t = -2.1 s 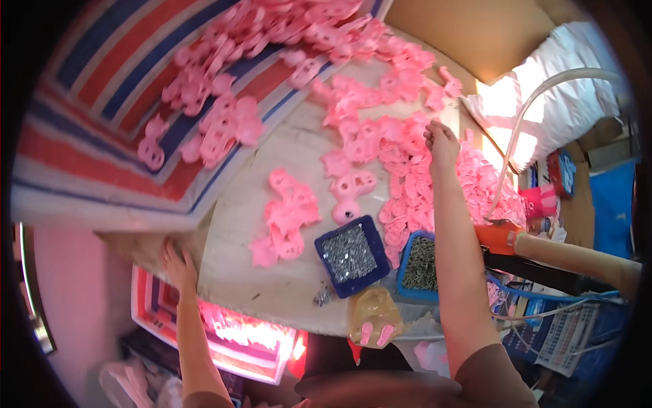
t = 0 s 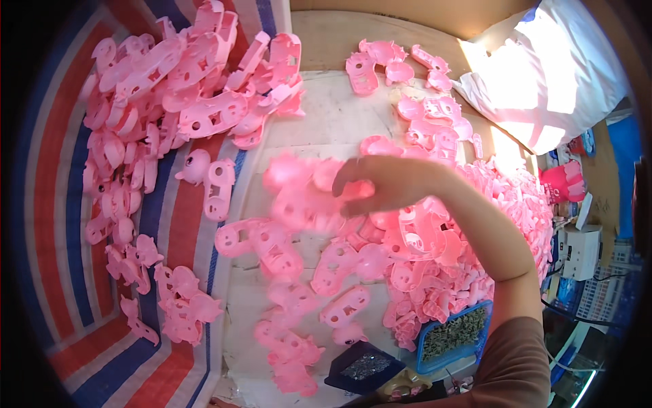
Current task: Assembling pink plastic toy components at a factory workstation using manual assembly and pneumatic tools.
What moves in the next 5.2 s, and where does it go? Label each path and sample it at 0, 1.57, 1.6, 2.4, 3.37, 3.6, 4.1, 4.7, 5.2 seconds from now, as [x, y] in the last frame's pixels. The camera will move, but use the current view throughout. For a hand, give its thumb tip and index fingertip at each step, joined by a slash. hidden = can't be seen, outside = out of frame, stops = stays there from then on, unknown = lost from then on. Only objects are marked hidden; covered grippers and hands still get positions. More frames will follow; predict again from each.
small cluster of pink toy shells: [321, 194] [259, 270] [259, 270] hidden hidden hidden hidden hidden hidden
bunch of pink toy shells: [188, 76] [111, 99] [127, 100] [197, 195] [253, 274] [253, 274] hidden hidden hidden
bunch of pink toy shells: hidden hidden hidden [109, 151] [187, 148] [206, 196] [273, 294] [268, 359] [268, 359]
bunch of pink toy shells: hidden hidden hidden hidden hidden hidden [186, 245] [208, 203] [204, 210]
left hand: [210, 405]/[199, 402] [60, 130]/[44, 138] [68, 118]/[60, 117] [176, 266]/[149, 229] [150, 160]/[134, 119] [158, 202]/[142, 160] [220, 353]/[199, 302] [102, 202]/[88, 202] [166, 206]/[164, 188]
right hand: [331, 200]/[330, 189] [185, 28]/[214, 30] [182, 29]/[213, 29] [237, 263]/[226, 142] [198, 122]/[211, 122] [233, 187]/[230, 167] [322, 384]/[301, 361] [277, 102]/[307, 82] [272, 164]/[256, 143]

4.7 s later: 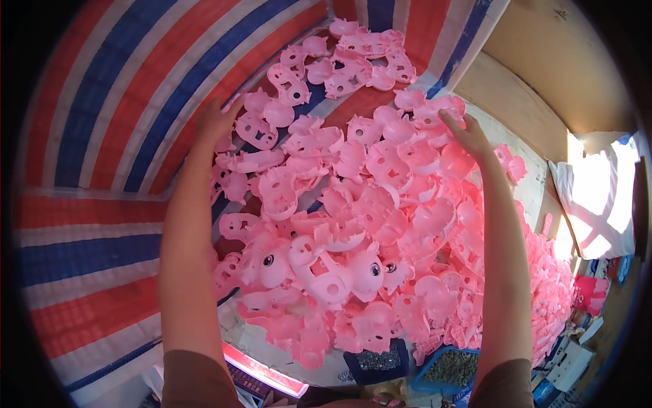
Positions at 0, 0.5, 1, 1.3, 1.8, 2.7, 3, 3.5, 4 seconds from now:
bunch of pink toy shells: [346, 158] [342, 161] [355, 230] [347, 276] [338, 351] stops
pink pony body half shell: hidden hidden hidden hidden hidden hidden [212, 348] outside outside
left hand: [247, 100]/[226, 93] [307, 139]/[312, 125] [314, 225]/[313, 175] [282, 300]/[287, 263] [275, 329]/[254, 292] [246, 300]/[232, 286] [222, 353]/[209, 339] [296, 397]/[306, 398] [366, 398]/[369, 398]
right hand: [441, 117]/[461, 114] [424, 159]/[416, 138] [439, 269]/[419, 238] [438, 329]/[422, 301] [342, 353]/[360, 331] [177, 374]/[178, 363] outside outside [383, 404]/[397, 401]

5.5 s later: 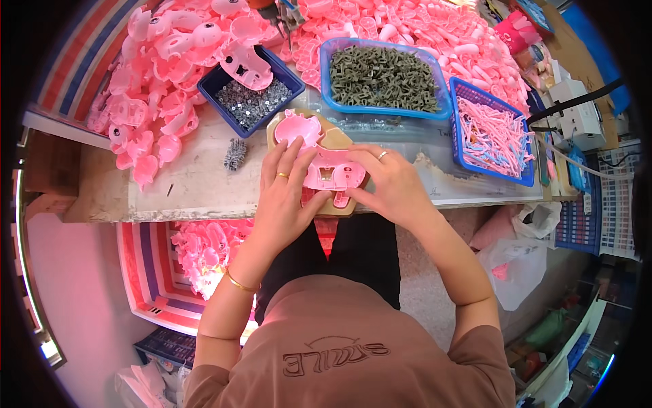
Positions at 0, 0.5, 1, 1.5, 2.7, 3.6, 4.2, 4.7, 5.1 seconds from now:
small dark gray plastic connector: hidden hidden [365, 95] [351, 110] [350, 152] [332, 155] [322, 169] [299, 168] [301, 167]
thin pink hooked rod: hidden hidden hidden hidden [449, 125] [351, 159] [335, 167] [330, 170] [326, 172]
left hand: [322, 193]/[313, 148] [325, 194]/[317, 149] [327, 190]/[324, 157] [341, 119]/[344, 110] [332, 143]/[335, 143] [328, 152]/[325, 157] [303, 145]/[307, 143] [284, 171]/[288, 161] [296, 188]/[297, 173]
right hand: [350, 190]/[349, 157] [378, 143]/[379, 122] [365, 99]/[364, 94] [351, 122]/[356, 106] [452, 124]/[441, 126] [357, 165]/[361, 155] [335, 178]/[331, 162] [318, 178]/[320, 170] [317, 178]/[319, 168]

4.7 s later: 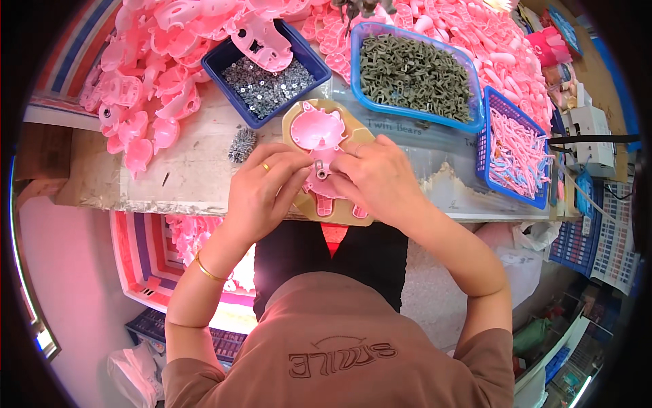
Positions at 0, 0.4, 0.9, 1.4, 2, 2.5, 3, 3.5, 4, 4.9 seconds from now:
pink pony body half shell: [326, 158] [326, 157] [334, 161] [336, 158] [335, 159] [334, 161] [334, 161] [334, 161] [341, 168] [344, 163]
thin pink hooked rod: [355, 175] [350, 176] [344, 178] [345, 174] [341, 179] [341, 179] [341, 179] [341, 179] [341, 179] hidden
orange electric screwdriver: outside outside outside outside outside outside outside outside [393, 18] [444, 88]
left hand: [302, 170]/[308, 159] [313, 189]/[317, 174] [315, 201]/[323, 181] [314, 199]/[325, 177] [319, 177]/[320, 159] [277, 105]/[275, 95] [284, 98]/[281, 88] [314, 135]/[301, 127] [339, 161]/[322, 154] [353, 199]/[358, 180]
right hand: [337, 179]/[340, 170] [336, 178]/[339, 168] [363, 186]/[363, 170] [368, 179]/[371, 172] outside outside outside [243, 26]/[246, 9] [275, 69]/[274, 49] [384, 118]/[378, 100]

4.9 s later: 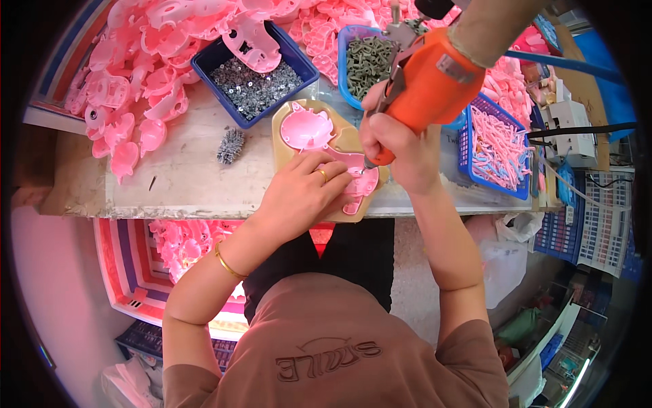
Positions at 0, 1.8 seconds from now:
black pneumatic screwdriver with blue hose: [433, 10] [430, 41]
left hand: [341, 198]/[345, 178] [320, 202]/[326, 179]

